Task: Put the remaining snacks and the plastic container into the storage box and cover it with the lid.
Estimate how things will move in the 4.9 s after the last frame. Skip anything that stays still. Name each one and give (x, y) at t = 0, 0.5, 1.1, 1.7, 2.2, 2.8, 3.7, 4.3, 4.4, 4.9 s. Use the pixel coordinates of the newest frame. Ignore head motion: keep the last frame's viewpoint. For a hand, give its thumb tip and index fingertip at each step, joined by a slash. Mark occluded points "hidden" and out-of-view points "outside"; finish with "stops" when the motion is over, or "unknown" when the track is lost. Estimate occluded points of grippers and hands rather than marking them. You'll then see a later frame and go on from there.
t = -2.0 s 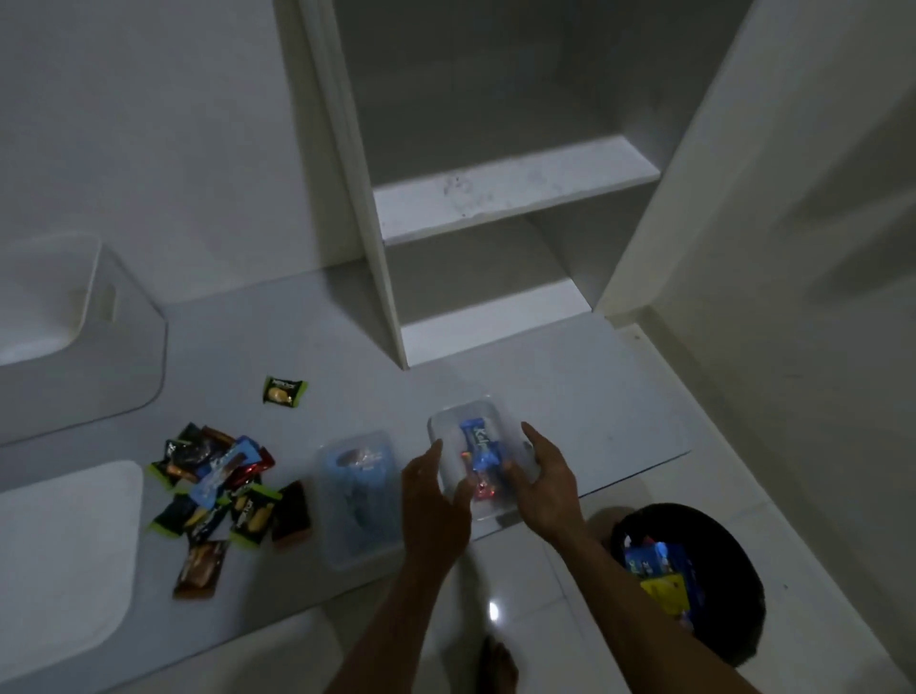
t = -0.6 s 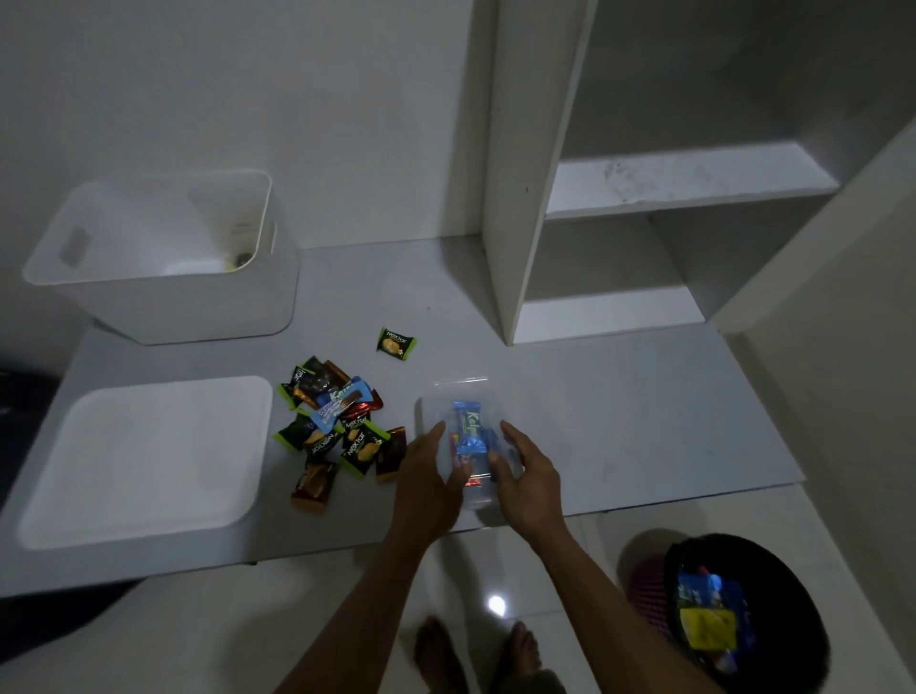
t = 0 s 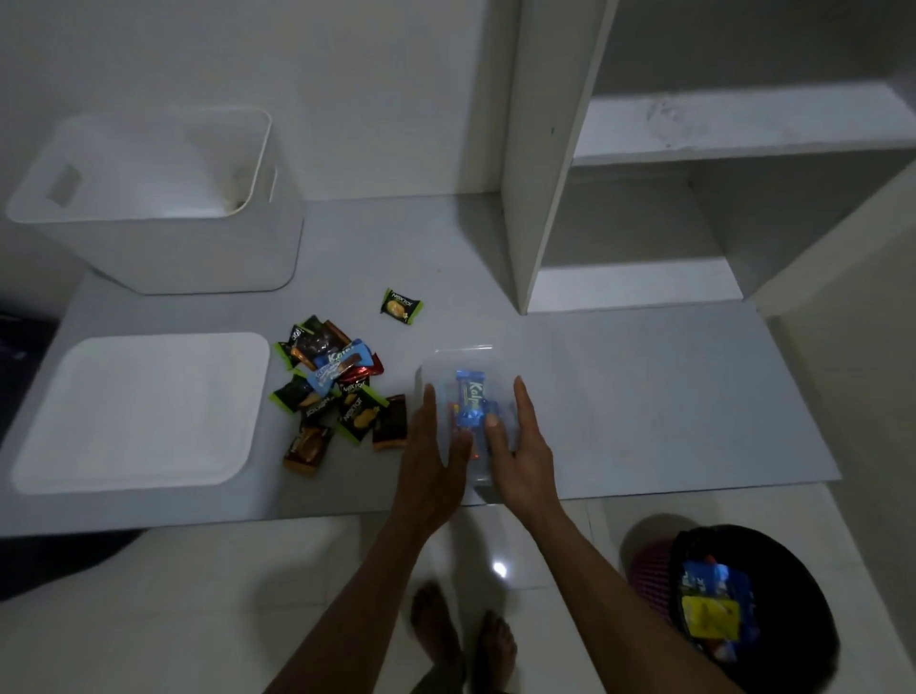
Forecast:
clear plastic container with blue and red snacks: (469, 411) (430, 399) outside outside (137, 186) (161, 207) (165, 197) stops
bluish translucent plastic container: (455, 426) (432, 414) (76, 305) (80, 135) (178, 230) (197, 246) hidden hidden hidden hidden
handful of green-black and brown snack packets: (303, 422) (303, 422) (303, 422) (303, 422) (303, 422) (303, 422) (303, 422) (303, 422) (303, 422) (309, 401)
handful of red and dark snack packets: (369, 408) (369, 408) (369, 408) (369, 408) (369, 408) (369, 408) (369, 408) (369, 408) (369, 408) (357, 389)
left hand: (464, 428)/(424, 383) (421, 423)/(358, 372) outside outside (110, 170)/(94, 155) (123, 166)/(142, 186) (25, 133)/(14, 108) (122, 353)/(120, 316) (163, 376)/(161, 337) (300, 406)/(303, 390)
right hand: (492, 417)/(522, 382) (454, 413)/(495, 359) outside/(1, 217) outside (116, 159)/(146, 145) (134, 205)/(181, 172) (63, 136)/(106, 114) (264, 342)/(305, 324) (296, 369)/(339, 348) (338, 394)/(357, 355)

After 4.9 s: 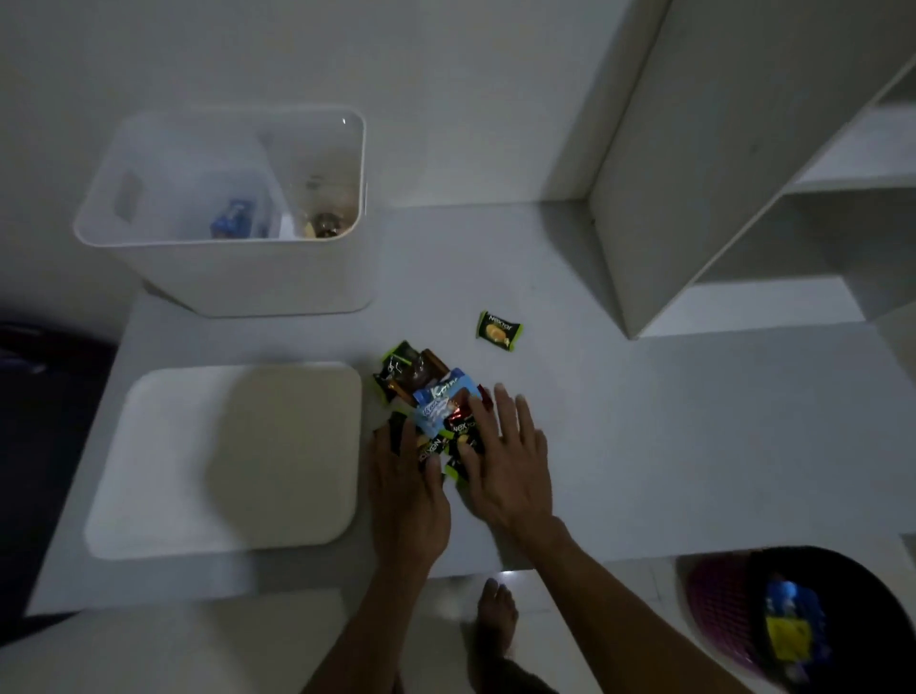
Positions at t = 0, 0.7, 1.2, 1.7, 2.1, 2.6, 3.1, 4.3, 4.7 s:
handful of green-black and brown snack packets: (411, 441) (412, 429) (403, 415) (421, 420) (425, 432) (336, 305) (256, 185) (287, 246) (287, 246)
handful of red and dark snack packets: (469, 429) (482, 412) (480, 394) (486, 410) (484, 409) (470, 269) (313, 170) (277, 236) (277, 236)
handful of dark brown and green snack packets: (406, 371) (406, 371) (406, 371) (406, 371) (406, 371) (406, 371) (406, 371) (405, 351) (427, 361)
handful of blue and green snack packets: (444, 399) (444, 399) (444, 399) (444, 399) (444, 399) (444, 399) hidden (445, 347) (480, 341)
left hand: (423, 457)/(412, 433) (441, 436)/(427, 413) (433, 420)/(416, 401) (447, 422)/(428, 404) (450, 430)/(435, 404) (334, 274)/(298, 247) (205, 111)/(185, 96) (388, 336)/(383, 323) (425, 346)/(415, 333)
right hand: (464, 442)/(479, 395) (478, 430)/(479, 390) (466, 419)/(462, 381) (479, 416)/(496, 409) (483, 418)/(494, 405) (465, 271)/(475, 254) (266, 131)/(284, 137) (438, 336)/(469, 306) (464, 338)/(487, 310)

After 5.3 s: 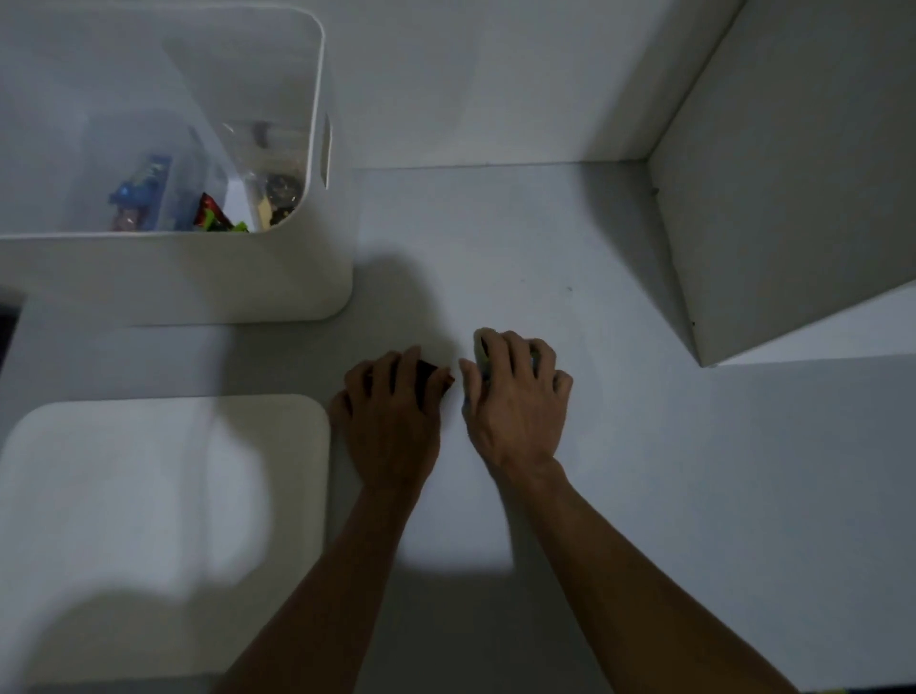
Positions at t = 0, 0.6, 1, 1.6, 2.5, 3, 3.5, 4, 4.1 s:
handful of dark brown and green snack packets: (426, 379) (423, 387) (279, 308) (48, 45) hidden hidden hidden hidden hidden
handful of blue and green snack packets: (501, 363) (483, 387) (439, 337) (153, 75) outside hidden hidden hidden hidden
white storage box lid: (160, 537) (160, 537) (160, 537) (160, 537) (160, 537) (160, 537) (128, 548) (63, 627) outside
left hand: (434, 376)/(406, 356) (440, 383)/(411, 354) (283, 278)/(234, 245) outside outside outside (28, 579)/outside outside outside
right hand: (471, 363)/(488, 337) (476, 381)/(490, 343) (431, 304)/(461, 251) (119, 15)/outside (112, 196)/(246, 129) (208, 644)/(291, 553) (230, 564)/(315, 515) (150, 671)/(272, 591) outside/(253, 634)

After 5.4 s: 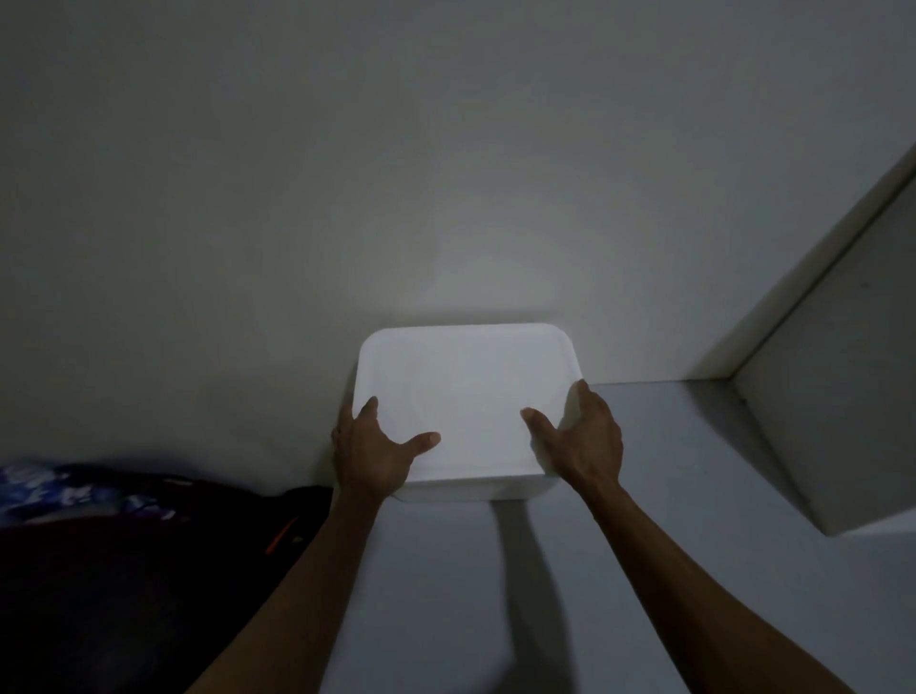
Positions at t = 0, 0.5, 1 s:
left hand: (437, 432)/(368, 399) (438, 412)/(374, 386) (433, 410)/(378, 388)
right hand: (527, 407)/(588, 384) (534, 393)/(587, 373) (534, 395)/(583, 365)

